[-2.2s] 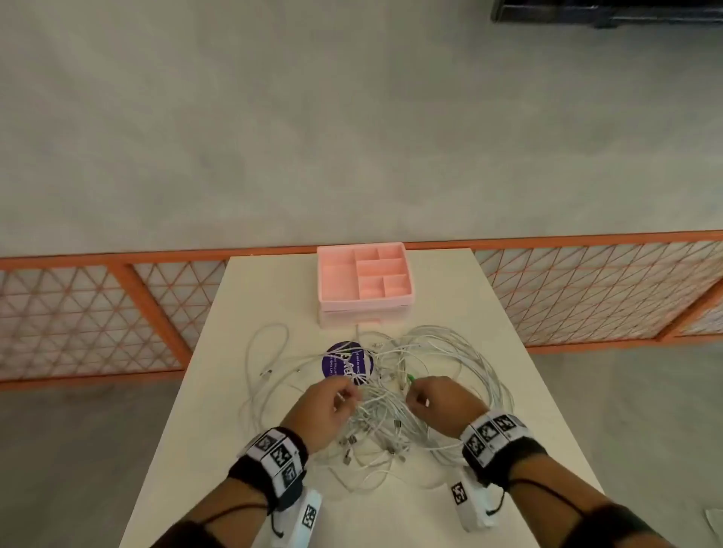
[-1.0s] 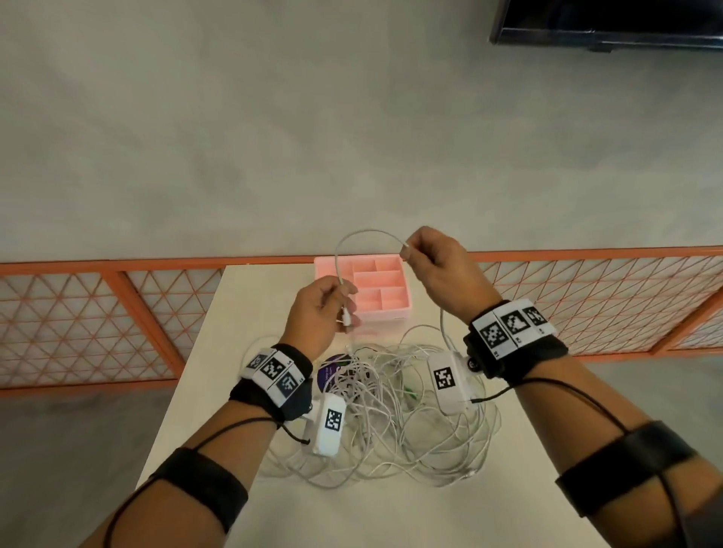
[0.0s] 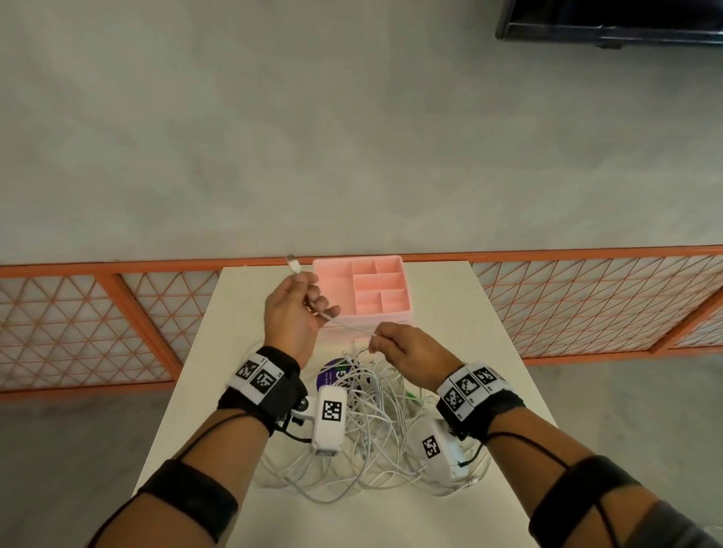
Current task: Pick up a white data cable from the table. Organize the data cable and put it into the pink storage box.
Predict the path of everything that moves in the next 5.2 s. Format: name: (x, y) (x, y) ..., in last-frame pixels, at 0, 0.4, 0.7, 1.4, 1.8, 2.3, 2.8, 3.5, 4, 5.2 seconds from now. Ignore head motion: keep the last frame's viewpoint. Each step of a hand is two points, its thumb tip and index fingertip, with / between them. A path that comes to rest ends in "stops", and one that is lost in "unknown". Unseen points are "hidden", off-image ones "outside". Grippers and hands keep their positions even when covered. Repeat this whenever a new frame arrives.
white data cable: (352, 329) (354, 341) (374, 298) (364, 301) (334, 283) (347, 233) (359, 309) (360, 315) (381, 348) (371, 337)
left hand: (304, 279)/(317, 281) (259, 259)/(276, 267) (352, 296)/(357, 303) (370, 309)/(381, 323) (336, 275)/(353, 286) (307, 257)/(333, 267) (355, 301)/(361, 310) (300, 311)/(315, 318) (324, 316)/(333, 334) (263, 271)/(283, 289)
right hand: (373, 337)/(373, 350) (434, 366)/(438, 383) (380, 306)/(384, 328) (362, 287)/(360, 286) (395, 344)/(388, 354) (406, 239)/(395, 243) (371, 295)/(364, 290) (529, 330)/(525, 338) (567, 381)/(562, 377) (454, 343)/(450, 349)

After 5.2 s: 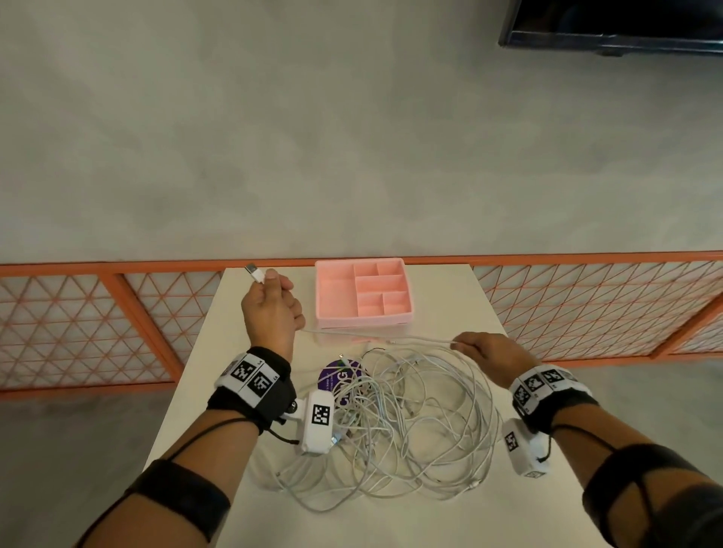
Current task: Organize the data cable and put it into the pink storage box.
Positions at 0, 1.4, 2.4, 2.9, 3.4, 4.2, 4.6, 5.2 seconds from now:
white data cable: (373, 338) (336, 381) (348, 328) (316, 347) (327, 343) (348, 362) (340, 362) (342, 371)
left hand: (267, 272)/(287, 289) (336, 374)/(345, 389) (345, 302)/(359, 318) (265, 284)/(279, 292) (278, 294)/(294, 300) (345, 349)/(364, 366) (314, 336)/(327, 332) (276, 327)/(293, 330)
right hand: (455, 345)/(451, 351) (371, 397)/(377, 407) (412, 211)/(406, 229) (450, 322)/(457, 332) (465, 311)/(467, 325) (419, 280)/(412, 286) (409, 322)/(404, 331) (470, 342)/(466, 344)

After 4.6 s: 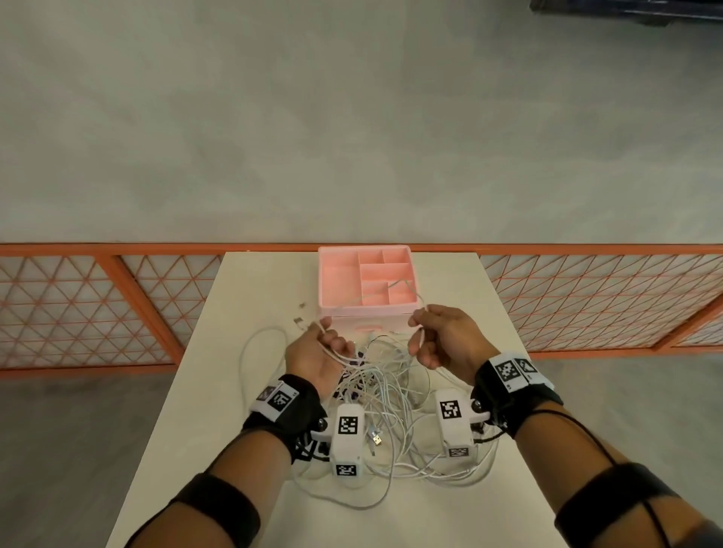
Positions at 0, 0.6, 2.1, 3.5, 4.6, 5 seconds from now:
white data cable: (345, 356) (347, 365) (331, 353) (348, 319) (388, 367) (367, 408)
left hand: (317, 327)/(332, 324) (278, 318)/(296, 321) (297, 303)/(314, 303) (341, 288)/(350, 306) (270, 312)/(283, 320) (313, 322)/(323, 336)
right hand: (419, 315)/(413, 325) (479, 336)/(475, 338) (426, 396)/(428, 401) (414, 322)/(405, 308) (551, 362)/(557, 378) (566, 450)/(564, 443)

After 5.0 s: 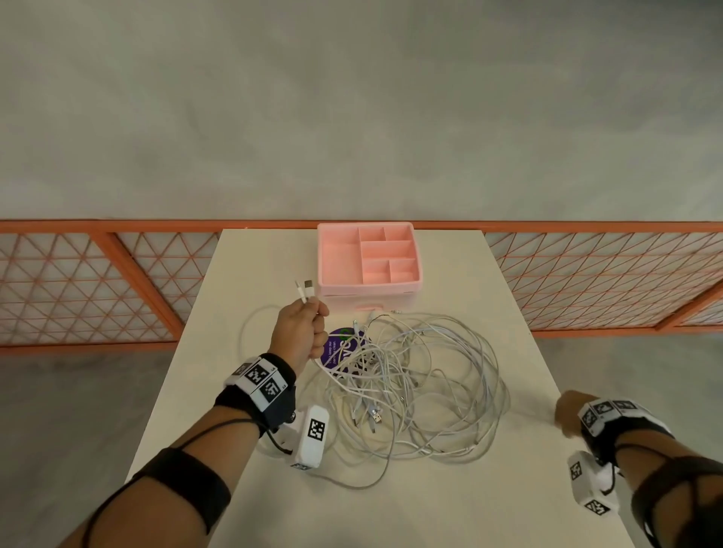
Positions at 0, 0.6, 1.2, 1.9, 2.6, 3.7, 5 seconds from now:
white data cable: (367, 386) (324, 343) (360, 296) (327, 297) (382, 286) (351, 273) (374, 260)
left hand: (312, 300)/(322, 314) (318, 319)/(332, 332) (357, 278)/(376, 291) (290, 261)/(306, 272) (377, 289)/(391, 298) (342, 234)/(361, 243) (365, 240)/(382, 245)
right hand: (567, 428)/(565, 421) (377, 363)/(382, 351) (384, 258)/(370, 252) (421, 337)/(429, 346) (398, 247)/(396, 255) (398, 322)/(402, 326) (389, 273)/(380, 268)

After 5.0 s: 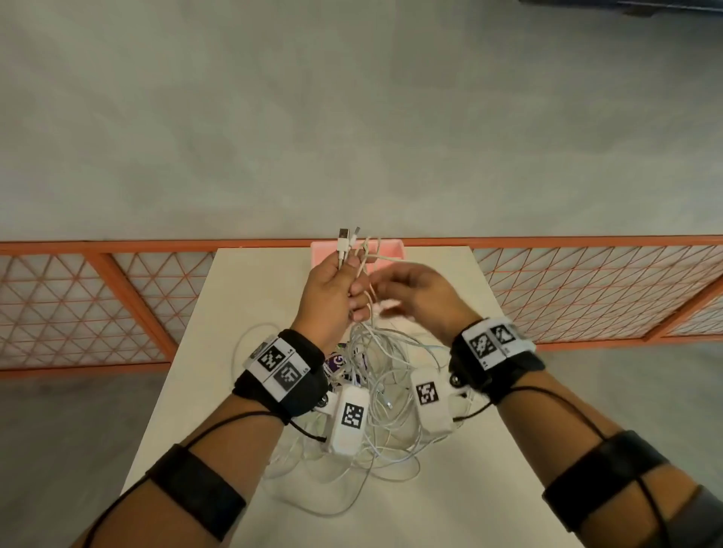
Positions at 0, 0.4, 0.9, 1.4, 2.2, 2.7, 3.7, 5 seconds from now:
white data cable: (364, 277) (356, 267) (356, 281) (382, 298) (380, 310) (394, 309) (387, 311) (386, 322)
left hand: (355, 259)/(371, 263) (341, 249)/(360, 253) (333, 263)/(347, 263) (363, 311)/(375, 314) (367, 313)/(373, 321) (363, 320)/(367, 328) (348, 358)/(348, 375) (371, 330)/(380, 338)
right hand: (378, 290)/(370, 284) (386, 304)/(396, 291) (375, 273)/(382, 288) (404, 234)/(407, 252) (386, 308)/(393, 305) (443, 234)/(449, 242) (453, 209)/(452, 217) (400, 314)/(391, 323)

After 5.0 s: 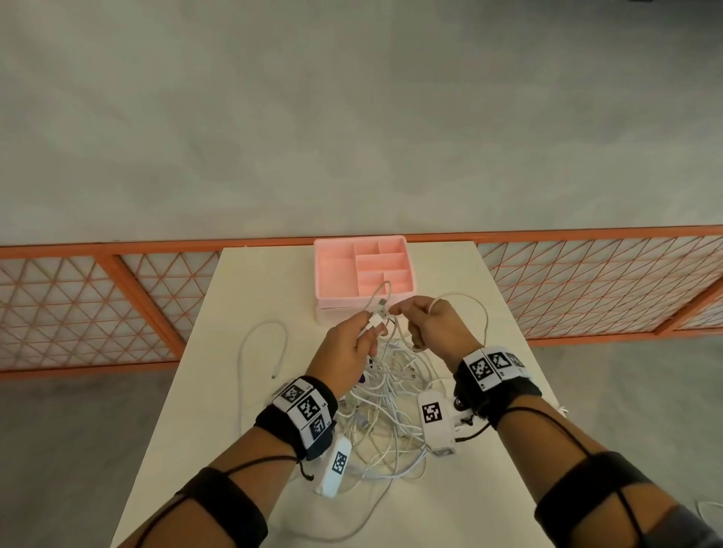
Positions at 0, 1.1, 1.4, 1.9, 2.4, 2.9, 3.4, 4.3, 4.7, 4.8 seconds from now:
white data cable: (387, 316) (405, 307) (428, 256) (414, 237) (443, 265) (375, 265) (373, 265) (367, 311) (358, 311) (347, 308)
left hand: (373, 325)/(382, 333) (362, 344)/(370, 359) (344, 353)/(350, 369) (386, 292)/(402, 289) (384, 337)/(394, 352) (375, 224)/(392, 244) (351, 247)/(372, 256) (338, 288)/(357, 296) (355, 307)/(371, 325) (345, 304)/(363, 318)
right hand: (402, 308)/(393, 317) (440, 239)/(434, 253) (553, 106)/(535, 126) (515, 104)/(495, 130) (548, 120)/(527, 140) (364, 310)/(366, 315) (382, 280)/(380, 288) (510, 337)/(523, 356) (371, 293)/(366, 282) (354, 296)/(355, 308)

